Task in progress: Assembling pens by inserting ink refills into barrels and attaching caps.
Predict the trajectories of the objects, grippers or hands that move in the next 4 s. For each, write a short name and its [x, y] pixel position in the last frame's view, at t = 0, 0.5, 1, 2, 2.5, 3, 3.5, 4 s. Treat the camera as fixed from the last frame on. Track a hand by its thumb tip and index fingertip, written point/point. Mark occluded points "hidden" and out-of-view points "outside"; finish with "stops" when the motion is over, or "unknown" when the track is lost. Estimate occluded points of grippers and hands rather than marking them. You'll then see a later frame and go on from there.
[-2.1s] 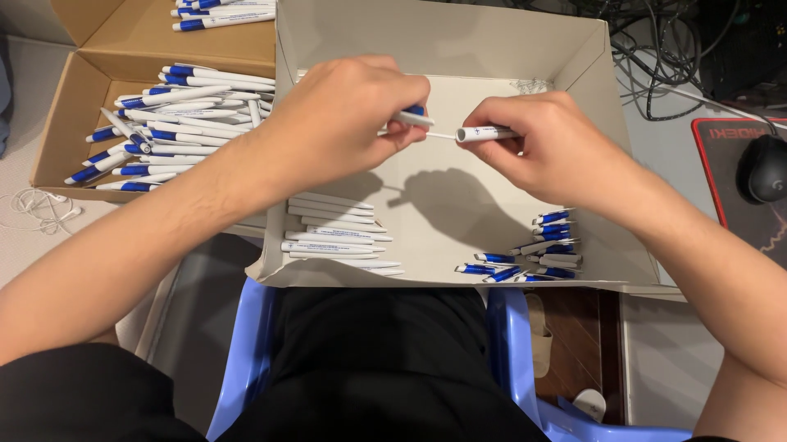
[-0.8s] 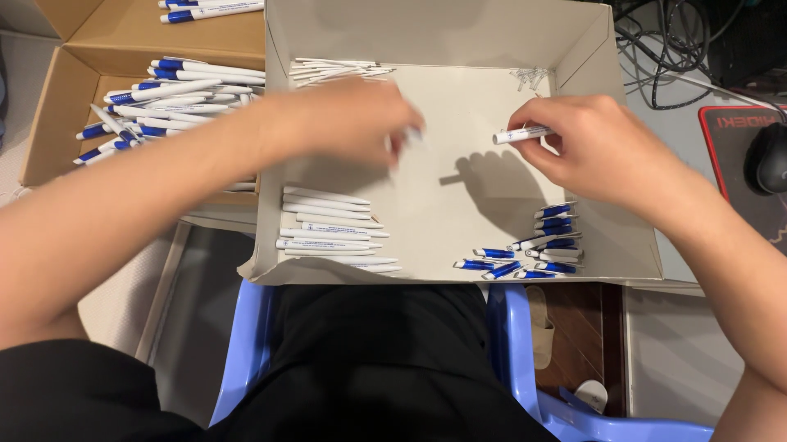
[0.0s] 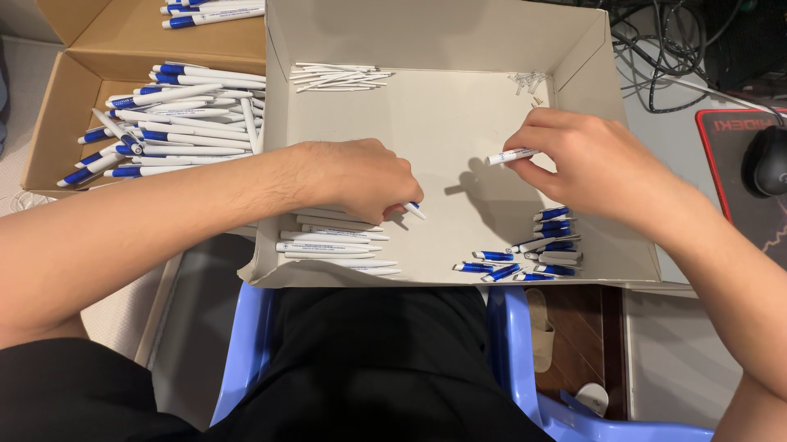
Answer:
white pen barrel: [514, 155] [542, 135] [571, 120] [535, 73] [519, 76] [505, 92] [515, 89] [446, 186]
blue pen cap with white clip: [414, 210] [440, 164] [541, 78] [401, 129] [441, 166] [539, 188] [546, 202] [546, 202]
left hand: [377, 200]/[380, 212] [409, 179]/[409, 178] [500, 99]/[513, 96] [395, 134]/[410, 137] [440, 177]/[433, 171] [521, 190]/[523, 184] [501, 197]/[486, 196] [439, 210]/[429, 178]
right hand: [515, 162]/[509, 153] [546, 144]/[533, 134] [581, 130]/[567, 124] [592, 75]/[584, 81] [519, 88]/[526, 68] [530, 95]/[517, 90] [508, 105]/[499, 92] [448, 175]/[436, 158]

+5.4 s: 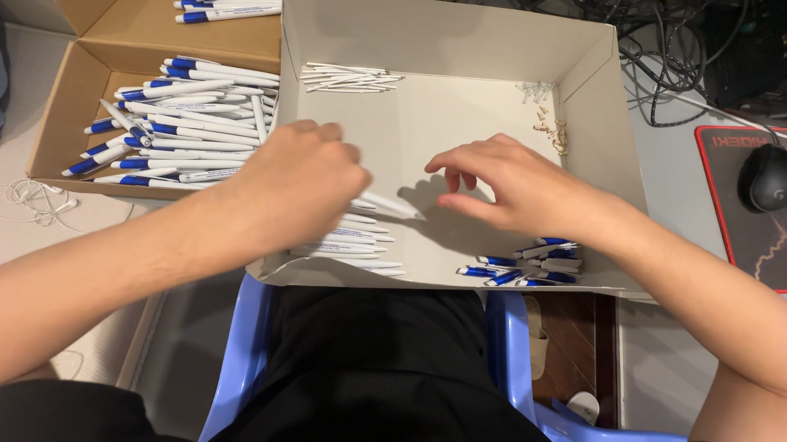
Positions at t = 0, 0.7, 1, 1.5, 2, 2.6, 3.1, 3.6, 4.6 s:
white pen barrel: [384, 204] [334, 197] [334, 197] [334, 197] [334, 197] hidden hidden hidden hidden
white pen barrel: [200, 86] [200, 86] [200, 86] [203, 79] [312, 112] [462, 159] [463, 163] stops
blue pen cap with white clip: [134, 95] [134, 95] [134, 95] hidden hidden [408, 159] [411, 165] [417, 162] [427, 167]
left hand: [320, 184]/[332, 197] [315, 175]/[320, 174] unknown
right hand: [441, 204]/[429, 177] [446, 202]/[448, 193] [449, 200]/[444, 191] [451, 198]/[446, 192] [478, 144]/[468, 102] [481, 162]/[463, 160] [478, 156]/[471, 173] [480, 158]/[481, 181] [482, 165]/[495, 192]

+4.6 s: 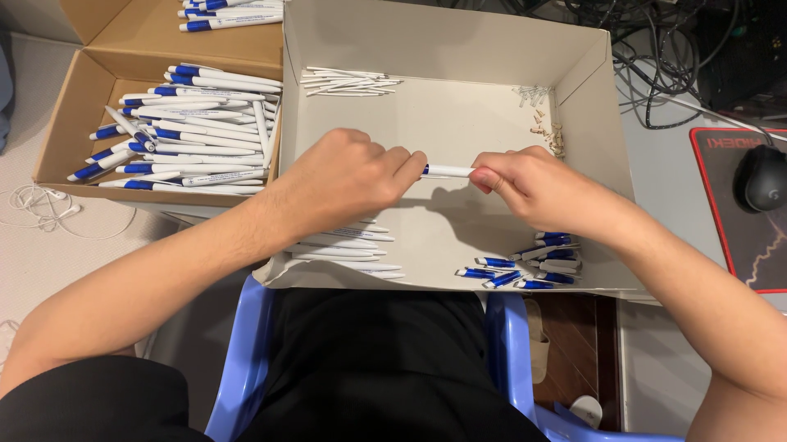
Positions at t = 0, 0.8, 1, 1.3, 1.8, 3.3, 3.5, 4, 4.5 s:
white pen barrel: [461, 172] [459, 177] [457, 180] [456, 186] [462, 186] [453, 192] stops
blue pen cap with white clip: [424, 171] [413, 176] [412, 180] [408, 186] [406, 186] [406, 191] stops
left hand: [396, 166]/[396, 171] [409, 192]/[400, 172] [401, 185]/[397, 177] [402, 196]/[403, 180] [395, 192]/[393, 188] [393, 199]/[394, 190] stops
right hand: [479, 169]/[493, 196] [468, 175]/[482, 197] [466, 179]/[485, 203] [469, 185]/[489, 207] [464, 189]/[474, 198] [464, 188]/[462, 198] [464, 194]/[467, 202] [465, 191]/[473, 207] [464, 194]/[466, 202]

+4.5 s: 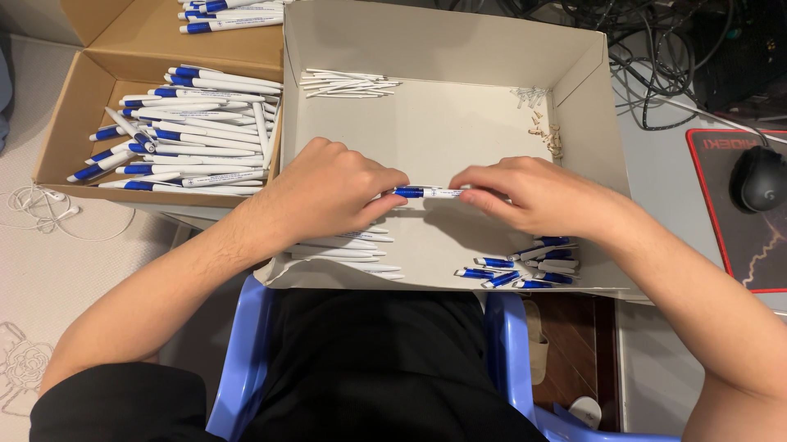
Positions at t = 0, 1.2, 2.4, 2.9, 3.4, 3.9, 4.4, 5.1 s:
white pen barrel: [455, 193] [468, 194] [469, 186] [469, 187] [462, 185] [472, 187] [477, 182] [475, 177]
blue pen cap with white clip: [409, 193] [412, 193] [421, 189] [418, 190] [423, 186] [420, 187] [418, 181] [423, 177]
left hand: [393, 199]/[393, 192] [397, 200]/[391, 198] [399, 182]/[382, 201] [412, 203]/[413, 181] [408, 185]/[404, 188] [401, 179]/[393, 191] [394, 175]/[379, 193] [403, 179]/[407, 158]
right hand: [465, 194]/[466, 202] [468, 203]/[470, 197] [470, 193]/[462, 190] [471, 196]/[455, 188] [468, 191]/[455, 190] [469, 194]/[459, 191] [475, 192]/[470, 184] [469, 187]/[464, 185]

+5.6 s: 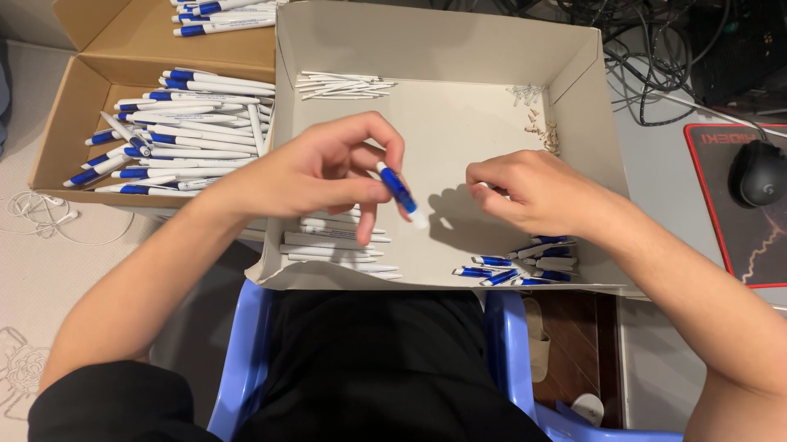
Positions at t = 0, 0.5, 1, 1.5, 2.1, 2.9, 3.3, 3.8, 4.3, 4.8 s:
white pen barrel: [502, 192] [503, 197] [505, 202] [506, 208] [508, 196] [546, 156] [568, 132] [607, 106] [631, 90] [631, 81]
blue pen cap with white clip: [397, 189] [382, 191] [421, 149] [437, 166] [426, 154] [397, 123] [473, 167] [519, 208] [541, 208] [539, 208]
left hand: [391, 191]/[392, 178] [378, 193]/[376, 181] [404, 150]/[406, 145] [428, 164]/[445, 160] [412, 152]/[430, 140] [375, 118]/[388, 126] [461, 155]/[461, 158] [492, 199]/[501, 200] [524, 199]/[533, 205] [508, 201]/[520, 203]
right hand: [480, 189]/[501, 202] [486, 190]/[494, 204] [495, 176]/[455, 182] [480, 180]/[430, 190] [472, 159]/[436, 178] [499, 138]/[487, 153] [511, 138]/[503, 151] [538, 118]/[528, 122] [556, 111]/[548, 124] [574, 113]/[568, 129]

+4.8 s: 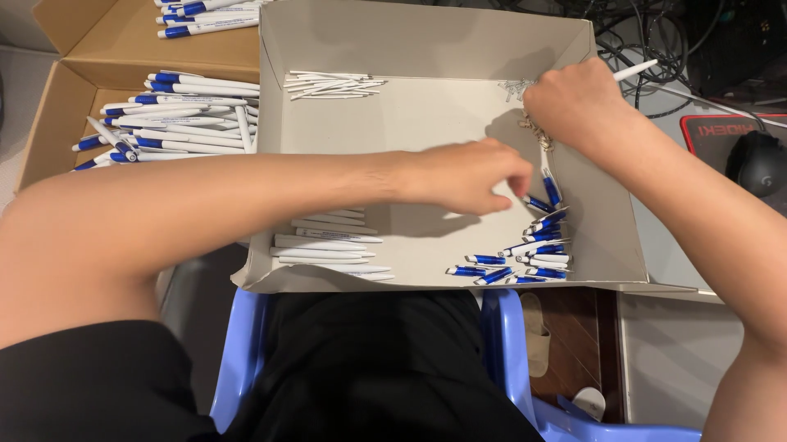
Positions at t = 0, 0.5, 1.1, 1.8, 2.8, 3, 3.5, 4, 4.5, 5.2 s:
white pen barrel: [627, 72] [562, 112] [462, 174] [498, 163] [496, 144] [512, 122] [511, 126] [510, 126] [513, 130] [542, 102]
thin white ink refill: hidden hidden [444, 181] [418, 176] [414, 165] [379, 128] [356, 79] hidden hidden hidden
small metal spring: hidden hidden hidden [456, 171] [456, 158] [471, 134] [476, 139] [472, 137] [465, 150] [423, 103]
left hand: [503, 198]/[515, 199] [437, 182]/[439, 178] [437, 188]/[431, 209] [368, 185]/[371, 209] [375, 169]/[379, 177] [345, 126]/[348, 132] [307, 67]/[321, 77] [342, 73]/[358, 76] [456, 155]/[453, 141] [400, 98]/[411, 102]
right hand: [570, 106]/[564, 123] [508, 174]/[448, 143] [465, 185]/[439, 156] [480, 185]/[467, 154] [474, 163]/[479, 155] [490, 144]/[495, 136] [499, 144]/[497, 137] [488, 145]/[495, 138] [475, 149]/[483, 146] [536, 108]/[490, 78]

